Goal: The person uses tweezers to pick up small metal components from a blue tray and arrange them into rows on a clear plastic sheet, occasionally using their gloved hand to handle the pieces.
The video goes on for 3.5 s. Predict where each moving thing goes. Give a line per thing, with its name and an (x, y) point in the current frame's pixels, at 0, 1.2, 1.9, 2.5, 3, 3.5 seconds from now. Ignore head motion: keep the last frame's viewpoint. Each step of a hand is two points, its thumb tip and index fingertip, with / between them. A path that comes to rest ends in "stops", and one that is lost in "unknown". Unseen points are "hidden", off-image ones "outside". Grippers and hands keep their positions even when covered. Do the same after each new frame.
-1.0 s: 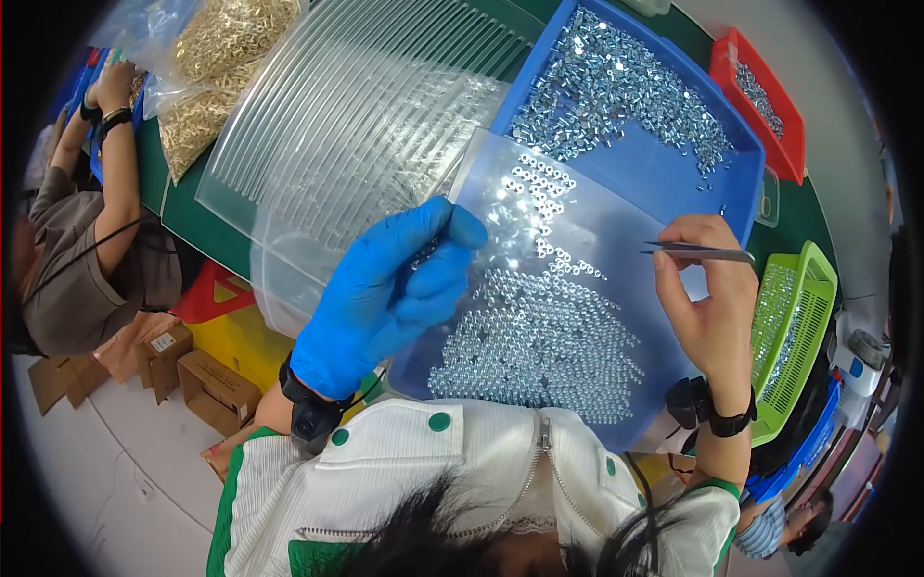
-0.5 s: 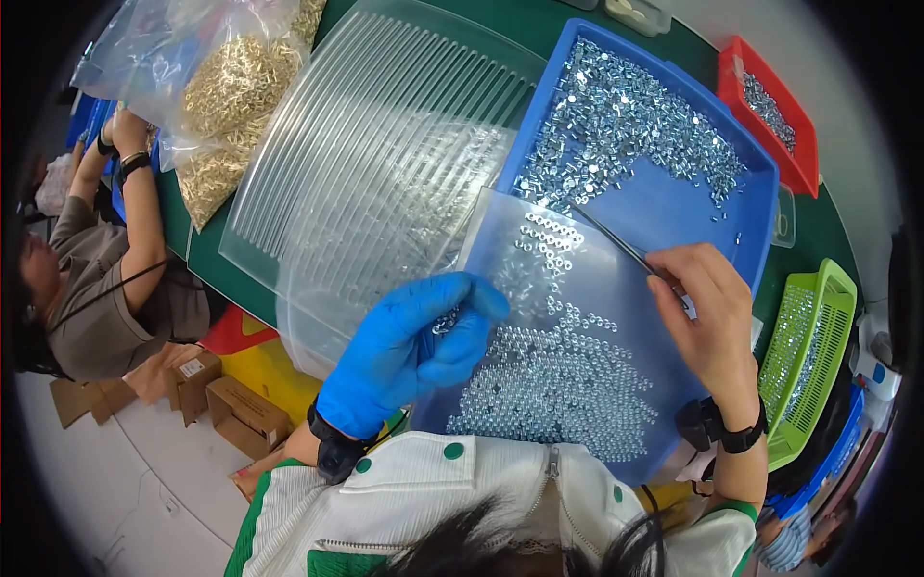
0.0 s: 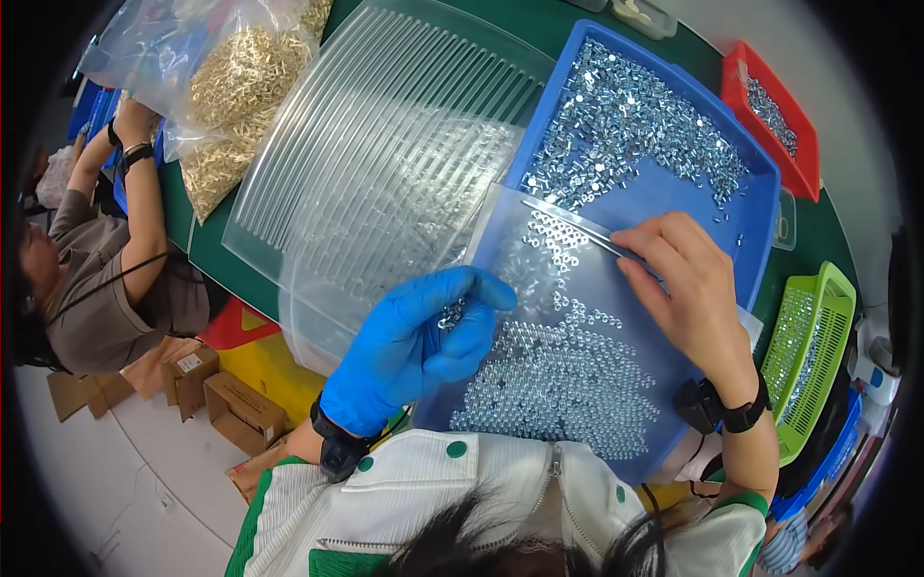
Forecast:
metal tweezers: (592, 234) (574, 275) (650, 286) (748, 376) (715, 383) (709, 391)
handful of small metal components: (452, 313) hidden (347, 276) hidden hidden hidden
small cluster of silver metal components: (556, 239) (567, 303) (560, 307) (560, 307) hidden hidden
right hand: (634, 263)/(632, 242) (629, 283)/(616, 266) (678, 330)/(676, 303) (732, 411)/(741, 397) (713, 408)/(717, 397) (710, 408)/(717, 399)

